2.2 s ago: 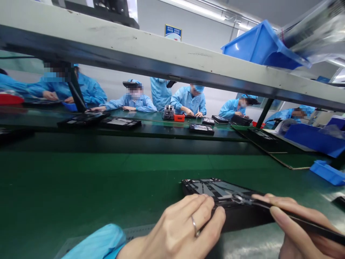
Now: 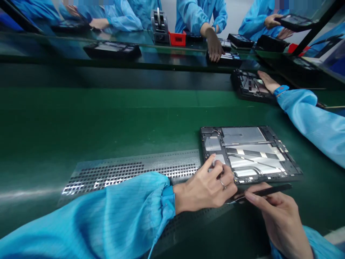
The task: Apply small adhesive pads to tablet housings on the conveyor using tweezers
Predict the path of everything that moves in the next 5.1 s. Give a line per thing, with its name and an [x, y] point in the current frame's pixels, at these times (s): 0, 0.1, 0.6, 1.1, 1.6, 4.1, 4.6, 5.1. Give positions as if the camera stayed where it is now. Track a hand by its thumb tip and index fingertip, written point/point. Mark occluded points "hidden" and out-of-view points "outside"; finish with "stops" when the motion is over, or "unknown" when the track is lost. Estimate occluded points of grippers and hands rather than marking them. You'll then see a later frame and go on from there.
black tweezers: [261, 193] [261, 194] [254, 193] [343, 175] [319, 160] hidden [234, 170] [232, 171]
open black tablet housing: [248, 153] [248, 155] [251, 156] hidden hidden [100, 76] [92, 75] [92, 75]
left hand: [228, 184]/[227, 182] [228, 184]/[227, 183] [228, 184]/[228, 181] [229, 174]/[232, 159] [229, 162]/[233, 152] [149, 100]/[146, 93] [181, 185]/[196, 179] [184, 184]/[197, 178]
right hand: [244, 195]/[245, 199] [244, 195]/[244, 199] [236, 197]/[236, 202] [316, 171]/[312, 169] [291, 157]/[289, 160] unknown

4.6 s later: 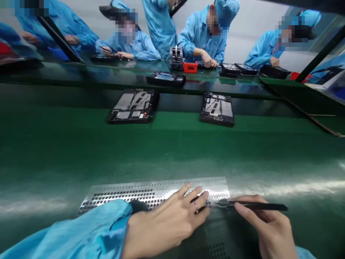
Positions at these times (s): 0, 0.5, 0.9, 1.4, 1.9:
black tweezers: [252, 206] [249, 207] [245, 203] [285, 150] [210, 114]
open black tablet housing: [218, 108] [218, 108] [218, 108] [218, 108] [196, 107]
left hand: [193, 219]/[210, 212] [197, 218]/[211, 211] [189, 217]/[211, 211] [181, 180]/[200, 174] [182, 122]/[180, 116]
right hand: [237, 206]/[235, 203] [232, 209]/[232, 205] [230, 204]/[231, 203] [266, 149]/[268, 149] [213, 107]/[210, 110]

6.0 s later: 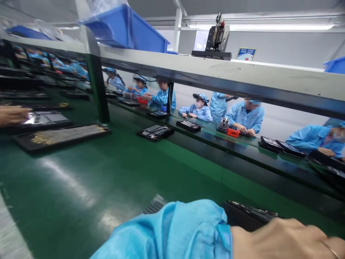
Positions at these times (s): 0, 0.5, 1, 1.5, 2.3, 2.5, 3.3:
open black tablet housing: [252, 216] outside outside outside outside outside outside
left hand: outside/[319, 253] [269, 235]/[265, 219] outside outside outside outside outside

